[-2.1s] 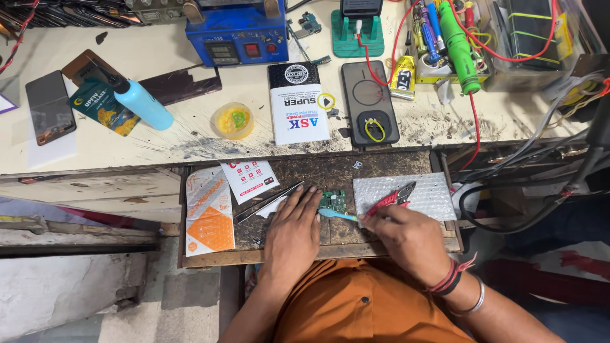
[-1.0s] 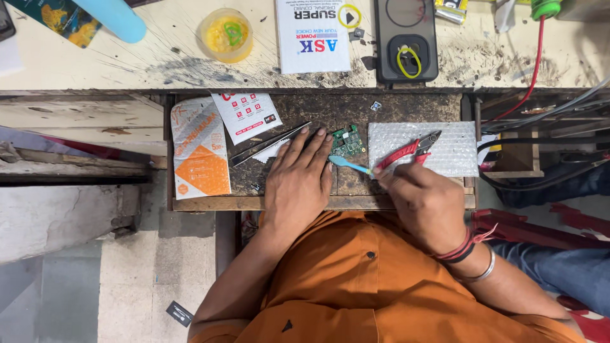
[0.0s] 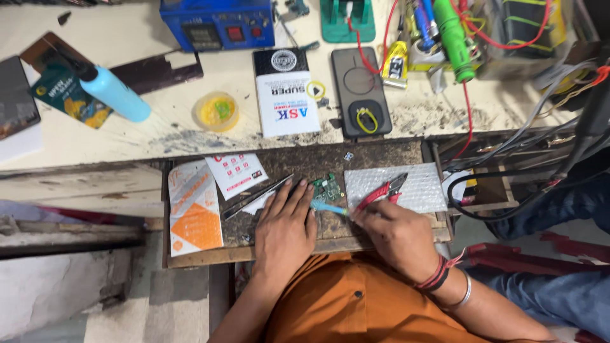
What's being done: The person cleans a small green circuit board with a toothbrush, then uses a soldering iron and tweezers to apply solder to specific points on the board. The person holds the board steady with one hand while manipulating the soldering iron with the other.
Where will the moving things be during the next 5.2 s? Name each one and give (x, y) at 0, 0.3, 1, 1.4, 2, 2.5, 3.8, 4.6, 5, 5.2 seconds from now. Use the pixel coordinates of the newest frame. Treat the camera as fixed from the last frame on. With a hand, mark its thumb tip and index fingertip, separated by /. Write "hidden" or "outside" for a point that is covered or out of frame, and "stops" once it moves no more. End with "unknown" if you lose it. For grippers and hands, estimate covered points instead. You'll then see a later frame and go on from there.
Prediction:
blue and yellow toothbrush: (344, 212) (349, 203) (361, 212) (373, 197) (365, 202) (367, 197) (362, 202) (354, 206) (352, 218) (349, 222)
right hand: (364, 218)/(359, 212) (371, 213)/(364, 206) (381, 219)/(372, 210) (392, 213)/(382, 200) (385, 217)/(379, 209) (385, 213)/(377, 205) (383, 217)/(372, 206) (376, 217)/(369, 208) (372, 227)/(366, 223) (373, 230)/(364, 223)

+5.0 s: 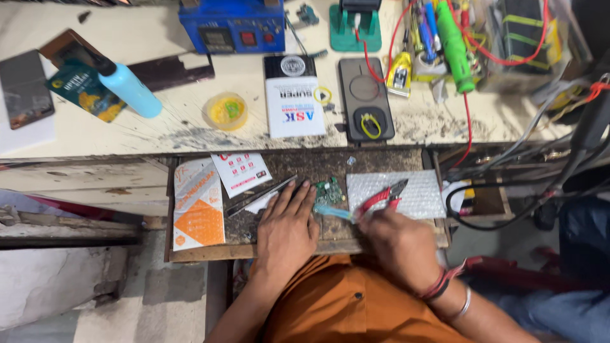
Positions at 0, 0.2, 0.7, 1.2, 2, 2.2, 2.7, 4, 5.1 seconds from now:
blue and yellow toothbrush: (349, 216) (346, 219) (353, 209) (356, 200) (352, 207) (362, 197) (364, 196) (352, 205) (357, 198)
right hand: (367, 225)/(363, 221) (369, 228)/(360, 221) (371, 218)/(372, 217) (379, 217)/(370, 210) (372, 217)/(369, 213) (380, 212)/(372, 202) (377, 210)/(369, 202) (370, 219)/(367, 213) (374, 214)/(367, 204)

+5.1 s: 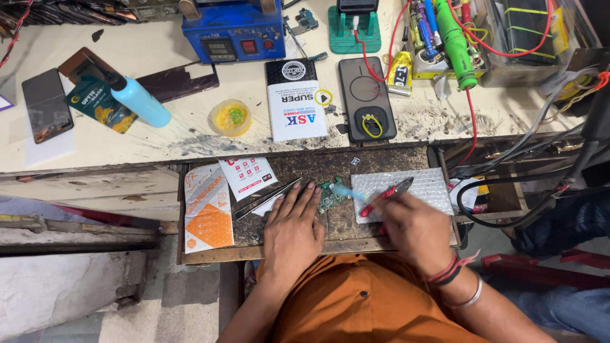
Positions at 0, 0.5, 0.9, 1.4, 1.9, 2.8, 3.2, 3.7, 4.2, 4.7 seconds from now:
blue and yellow toothbrush: (362, 198) (353, 213) (359, 203) (377, 197) (381, 196) (354, 147) (347, 156) (346, 156) (334, 166) (335, 163)
small green circuit board: (331, 194) (332, 194) (331, 196) (334, 197) (338, 210) (311, 157) (307, 159) (309, 167) (306, 161) (299, 164)
left hand: (313, 219)/(314, 191) (313, 221)/(315, 190) (314, 223)/(316, 191) (317, 223)/(316, 193) (331, 232)/(320, 199) (288, 131)/(323, 125) (291, 143)/(317, 117) (291, 158)/(315, 130) (275, 149)/(314, 125) (261, 161)/(310, 141)
right hand: (381, 214)/(373, 204) (375, 225)/(371, 221) (378, 217)/(373, 210) (392, 210)/(388, 198) (390, 207)/(387, 189) (380, 161)/(361, 144) (365, 167)/(351, 151) (367, 168)/(351, 151) (354, 175)/(339, 163) (354, 175)/(340, 159)

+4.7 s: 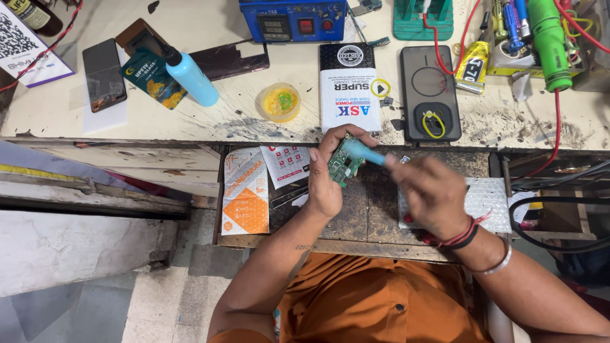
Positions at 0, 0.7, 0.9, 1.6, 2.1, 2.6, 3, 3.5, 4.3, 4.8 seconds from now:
blue and yellow toothbrush: (383, 161) (386, 151) (372, 166) (364, 172) (368, 168) (379, 156) (365, 174) (363, 174) (383, 151) (383, 150)
left hand: (308, 152)/(360, 135) (310, 134)/(363, 114) (312, 135)/(363, 116) (312, 134)/(362, 117) (311, 135)/(361, 119) (311, 134)/(358, 116) (314, 134)/(361, 116) (310, 134)/(359, 113) stops
right hand: (402, 175)/(390, 157) (401, 170)/(395, 149) (398, 182)/(380, 166) (384, 186)/(373, 173) (397, 184)/(377, 169) (392, 172)/(385, 156) (381, 186)/(371, 170) (380, 188)/(372, 171) (392, 170)/(388, 151) (390, 169)/(387, 149)

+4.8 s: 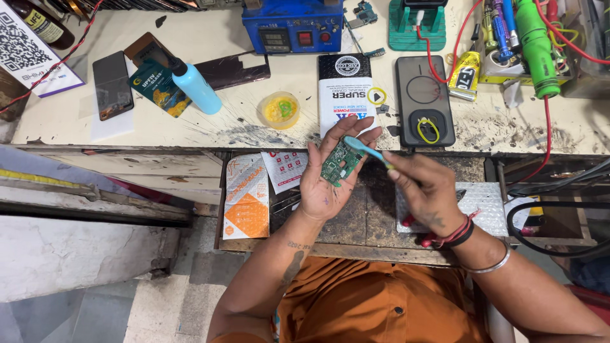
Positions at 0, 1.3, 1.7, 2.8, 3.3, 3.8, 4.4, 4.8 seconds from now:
blue and yellow toothbrush: (381, 157) (362, 183) (453, 144) (399, 207) (429, 179) stops
small green circuit board: (341, 162) (343, 160) (363, 181) (367, 214) (370, 215) (364, 216) (357, 214) (365, 212)
left hand: (306, 141)/(354, 117) (303, 141)/(356, 117) (360, 166)/(378, 155) (372, 231)/(368, 181) (370, 235)/(367, 186) (356, 240)/(358, 194) (349, 225)/(356, 194) (353, 228)/(361, 190)
right hand: (389, 176)/(385, 156) (379, 194)/(369, 179) (447, 160)/(453, 147) (428, 222)/(410, 208) (464, 207)/(440, 177) outside outside outside

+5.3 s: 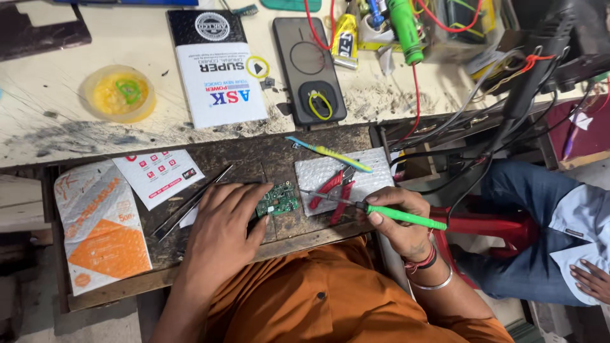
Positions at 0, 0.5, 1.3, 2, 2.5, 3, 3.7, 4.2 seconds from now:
green-handled soldering iron: (372, 208) outside (422, 209) (285, 200) (194, 202) (247, 201) (285, 185) (286, 188)
yellow rubber band: (320, 106) (320, 106) (320, 106) (320, 106) (320, 106) (331, 89) (359, 96) (359, 96)
left hand: (267, 220)/(264, 184) (263, 220)/(262, 189) (266, 213)/(267, 182) (294, 227)/(295, 193) (215, 226)/(210, 187) (253, 222)/(250, 188) (287, 201)/(281, 180) (289, 203)/(278, 185)
right hand: (372, 214)/(371, 203) outside unknown

